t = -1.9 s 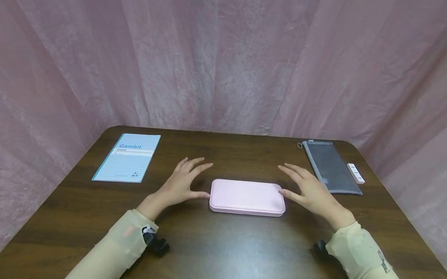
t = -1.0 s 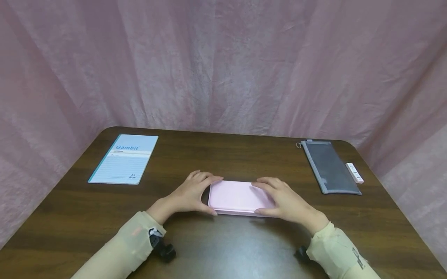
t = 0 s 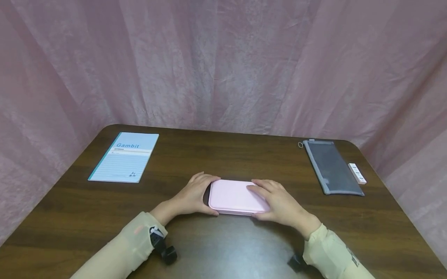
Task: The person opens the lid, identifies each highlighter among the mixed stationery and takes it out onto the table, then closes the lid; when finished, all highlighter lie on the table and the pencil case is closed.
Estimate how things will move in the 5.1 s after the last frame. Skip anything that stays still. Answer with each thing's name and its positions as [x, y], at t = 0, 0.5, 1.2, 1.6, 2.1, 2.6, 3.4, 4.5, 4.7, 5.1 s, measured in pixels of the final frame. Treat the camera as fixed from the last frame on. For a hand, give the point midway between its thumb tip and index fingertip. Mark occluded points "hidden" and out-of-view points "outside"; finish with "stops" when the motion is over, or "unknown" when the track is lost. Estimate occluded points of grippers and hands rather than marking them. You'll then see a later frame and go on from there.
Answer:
pink pencil case: [245, 197] [246, 196] [245, 196] [245, 196] [245, 196] [246, 197] [246, 193] [247, 188] stops
right hand: [248, 200] [248, 199] [248, 199] [248, 199] [248, 195] [250, 189] [255, 172] [263, 160] stops

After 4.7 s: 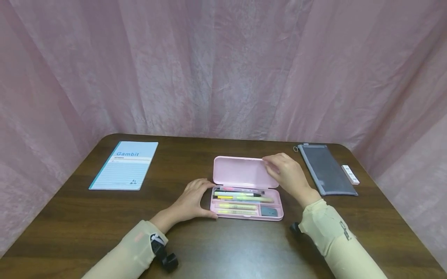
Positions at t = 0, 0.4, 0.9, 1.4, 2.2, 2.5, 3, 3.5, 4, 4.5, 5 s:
right hand: [262, 163] [259, 164] [257, 165] [255, 172] [256, 170] [259, 168] [265, 175] [268, 186] [268, 196] [266, 198] [264, 199]

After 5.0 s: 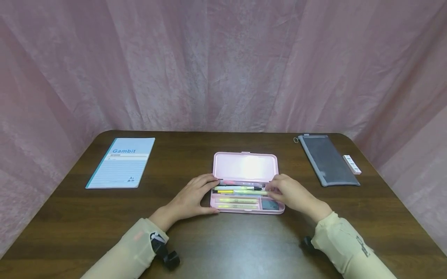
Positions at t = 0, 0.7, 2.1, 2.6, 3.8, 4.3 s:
yellow-green highlighter: [253, 192] [253, 191] [281, 182] [299, 184] [305, 189] [305, 189]
right hand: [265, 194] [267, 193] [295, 186] [312, 188] [316, 193] [316, 193]

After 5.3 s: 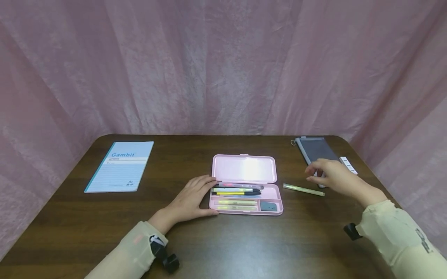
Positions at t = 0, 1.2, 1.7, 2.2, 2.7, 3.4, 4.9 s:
pink-purple highlighter: [238, 185] [238, 185] [238, 186] [238, 186] [241, 185] [255, 179] [299, 188]
right hand: [304, 177] [254, 189] [252, 190] [252, 189] [257, 188] [272, 181] [314, 192]

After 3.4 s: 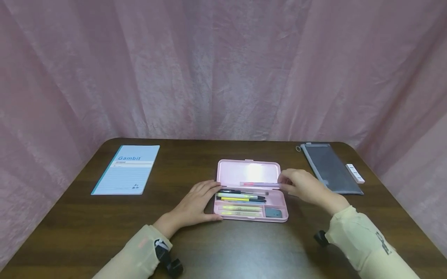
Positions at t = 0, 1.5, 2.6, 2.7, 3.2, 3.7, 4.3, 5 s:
pink-purple highlighter: [260, 184] [304, 194] [307, 202] stops
right hand: [277, 186] [320, 198] [322, 208] [322, 208] [322, 209] [322, 207] [310, 192] [274, 190]

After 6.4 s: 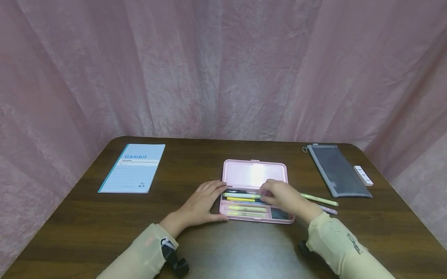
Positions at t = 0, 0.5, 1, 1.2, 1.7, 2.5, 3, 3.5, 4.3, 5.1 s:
pale blue-green highlighter: [244, 195] [248, 193] [262, 189] [267, 189] [279, 191] [301, 198] [313, 204] [318, 208] stops
right hand: [257, 198] [263, 195] [279, 192] [285, 191] [297, 195] [318, 203] [329, 209] [336, 215] [333, 219] [333, 220]

